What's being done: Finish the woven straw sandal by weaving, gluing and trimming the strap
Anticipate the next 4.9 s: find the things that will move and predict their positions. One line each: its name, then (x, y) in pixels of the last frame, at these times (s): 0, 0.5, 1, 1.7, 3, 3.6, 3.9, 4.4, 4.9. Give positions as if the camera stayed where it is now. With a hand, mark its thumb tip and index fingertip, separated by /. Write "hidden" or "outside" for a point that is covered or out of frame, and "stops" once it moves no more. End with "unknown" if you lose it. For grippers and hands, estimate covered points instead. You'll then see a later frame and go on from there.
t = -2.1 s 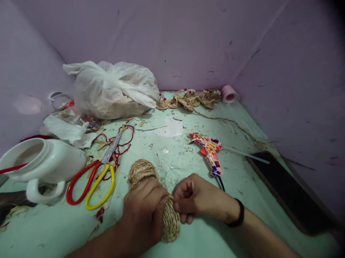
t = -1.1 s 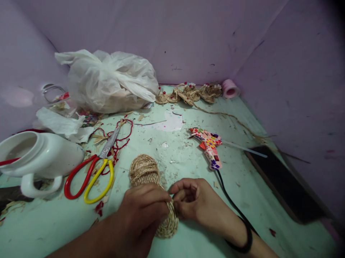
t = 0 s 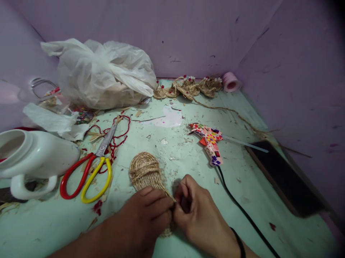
left hand: (155, 225)/(175, 220) (160, 209)/(171, 215) (162, 203)/(170, 203) (168, 201)/(173, 202) (167, 199)/(173, 199) (168, 199)/(175, 201) (166, 199)/(174, 202) (167, 199)/(174, 204) (170, 205)/(185, 190)
right hand: (179, 206)/(184, 201) (177, 203)/(190, 194) (180, 203)/(192, 197) (182, 204)/(174, 208) (181, 200)/(177, 203) (192, 179)/(191, 192) (184, 197)/(174, 201) (180, 202)/(179, 204) (190, 204)/(176, 194)

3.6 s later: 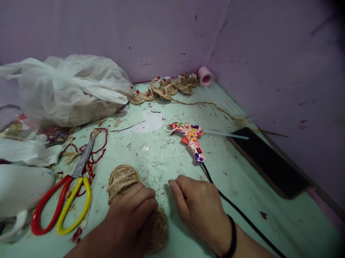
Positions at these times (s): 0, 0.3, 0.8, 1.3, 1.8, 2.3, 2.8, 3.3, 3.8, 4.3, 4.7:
woven straw sandal: (137, 207) (138, 207) (138, 208) (137, 208) (134, 216) (141, 204) (138, 198) (138, 194) (141, 193) (139, 198) (139, 199)
left hand: (150, 212)/(158, 212) (149, 212)/(158, 213) (150, 212)/(157, 216) (148, 220)/(163, 200) (114, 223)/(100, 257) (136, 207)/(133, 203) (136, 221)/(127, 207) (138, 208)/(138, 199) (132, 213)/(135, 212) (145, 203)/(153, 197) (151, 200)/(154, 204)
right hand: (174, 185)/(177, 197) (168, 205)/(159, 212) (166, 212)/(165, 214) (175, 212)/(159, 204) (160, 213)/(155, 210) (154, 216)/(160, 205) (157, 225)/(159, 201) (142, 229)/(149, 197) (150, 219)/(157, 192) (149, 225)/(153, 201) (150, 226)/(150, 200)

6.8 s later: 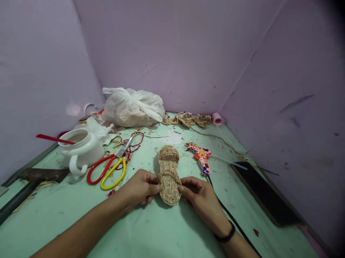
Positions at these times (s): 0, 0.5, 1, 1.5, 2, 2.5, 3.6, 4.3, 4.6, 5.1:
woven straw sandal: (169, 175) (167, 177) (169, 179) (170, 178) (171, 179) (170, 179) (171, 179) (170, 177) (172, 172) (177, 172)
left hand: (163, 189)/(163, 193) (157, 191)/(156, 187) (158, 188)/(161, 191) (159, 186)/(167, 185) (165, 185)/(169, 185) (169, 183)/(165, 192) (159, 195)/(159, 189) (170, 192)/(163, 199) (170, 188)/(160, 189) (176, 191)/(168, 193)
right hand: (177, 187)/(177, 186) (180, 191)/(177, 177) (180, 191)/(179, 191) (182, 186)/(177, 184) (187, 185)/(188, 189) (183, 186)/(181, 189) (186, 189)/(184, 186) (180, 194)/(180, 201) (191, 182)/(188, 176) (187, 186)/(179, 179)

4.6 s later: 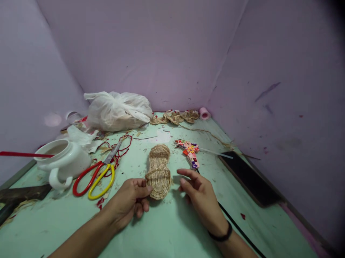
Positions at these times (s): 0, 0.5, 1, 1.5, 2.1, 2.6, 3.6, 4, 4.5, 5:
woven straw sandal: (158, 172) (163, 171) (163, 173) (165, 174) (167, 175) (161, 171) (166, 175) (166, 171) (163, 169) (161, 181)
left hand: (157, 188)/(148, 190) (162, 190)/(156, 193) (160, 193)/(156, 196) (158, 193)/(156, 195) (161, 195)/(158, 195) (156, 188)/(153, 189) (159, 193)/(156, 193) (163, 192)/(158, 192) (162, 189)/(157, 191) (153, 197)/(143, 203)
right hand: (178, 178)/(176, 174) (172, 184)/(166, 178) (174, 186)/(169, 184) (177, 186)/(171, 187) (179, 189)/(175, 191) (182, 178)/(178, 177) (174, 185)/(175, 187) (178, 186)/(175, 185) (179, 181)/(175, 178) (173, 189)/(173, 188)

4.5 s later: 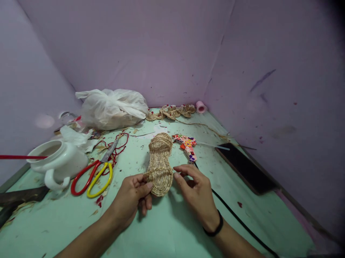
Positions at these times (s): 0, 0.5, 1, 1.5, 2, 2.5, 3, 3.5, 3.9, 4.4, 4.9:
woven straw sandal: (160, 164) (158, 176) (158, 177) (158, 178) (158, 177) (157, 178) (158, 175) (158, 174) (158, 174) (157, 175) (161, 170)
left hand: (159, 184)/(155, 186) (151, 192)/(142, 198) (152, 186)/(153, 189) (150, 189)/(152, 187) (145, 191)/(148, 192) (147, 183)/(147, 178) (147, 183)/(144, 174) (153, 189)/(161, 182) (148, 190)/(154, 198) (145, 190)/(153, 197) (149, 179)/(145, 178)
right hand: (176, 175)/(172, 172) (171, 183)/(171, 182) (171, 186)/(170, 189) (171, 185)/(170, 187) (170, 184)/(170, 189) (165, 185)/(171, 173) (165, 185)/(169, 176) (166, 185)/(170, 175) (165, 186)/(170, 177) (166, 186)/(171, 177) (167, 182)/(173, 174)

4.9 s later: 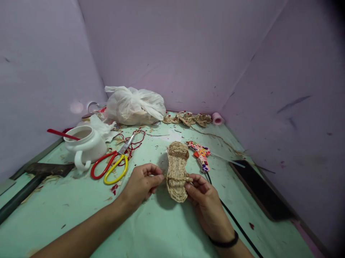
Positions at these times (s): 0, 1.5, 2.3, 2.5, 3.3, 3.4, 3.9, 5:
woven straw sandal: (177, 171) (179, 182) (175, 179) (178, 183) (176, 183) (177, 183) (175, 183) (180, 179)
left hand: (166, 177)/(161, 176) (164, 191)/(168, 194) (165, 182)/(162, 181) (169, 190)/(166, 188) (161, 189)/(167, 191) (161, 189)/(167, 191) (163, 185)/(164, 186) (169, 191)/(166, 194)
right hand: (184, 184)/(188, 178) (174, 198)/(168, 194) (201, 192)/(203, 181) (191, 201)/(195, 187) (175, 193)/(166, 191) (175, 193)/(166, 190) (183, 186)/(181, 174) (185, 195)/(188, 176)

